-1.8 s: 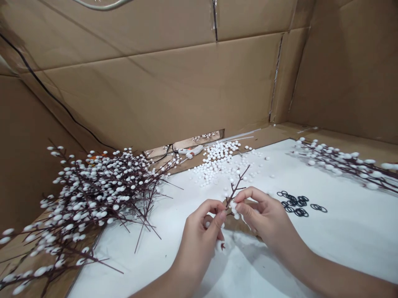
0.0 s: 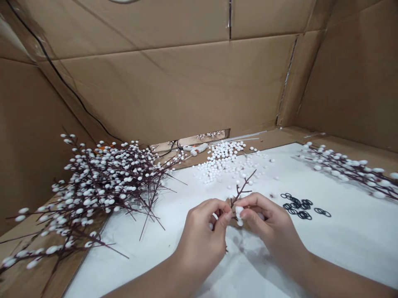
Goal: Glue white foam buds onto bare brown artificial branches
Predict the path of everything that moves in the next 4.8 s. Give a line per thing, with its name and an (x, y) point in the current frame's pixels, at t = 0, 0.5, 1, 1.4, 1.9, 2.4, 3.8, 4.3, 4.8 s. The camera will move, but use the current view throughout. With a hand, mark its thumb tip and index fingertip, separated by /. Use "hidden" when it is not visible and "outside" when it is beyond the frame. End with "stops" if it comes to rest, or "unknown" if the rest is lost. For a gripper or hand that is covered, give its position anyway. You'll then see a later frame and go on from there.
brown artificial branch: (231, 209) (231, 208) (231, 207) (231, 208) (231, 207) (226, 221) (194, 221) stops
small handful of white foam buds: (239, 214) (239, 215) (239, 213) (238, 215) (238, 210) (237, 216) (253, 216) (259, 226) (258, 243)
left hand: (229, 212)/(232, 220) (229, 213)/(232, 222) (226, 213)/(231, 222) (226, 213)/(231, 222) (228, 210)/(232, 217) (226, 196)/(229, 202) (202, 187)/(199, 201) (249, 232)/(251, 223) (248, 247)/(252, 249)
right hand: (240, 208)/(238, 212) (239, 209)/(237, 212) (242, 208)/(238, 213) (241, 208)/(239, 217) (239, 204)/(236, 209) (243, 210)/(229, 214) (253, 182)/(252, 189) (262, 186)/(237, 191) (286, 242)/(233, 212)

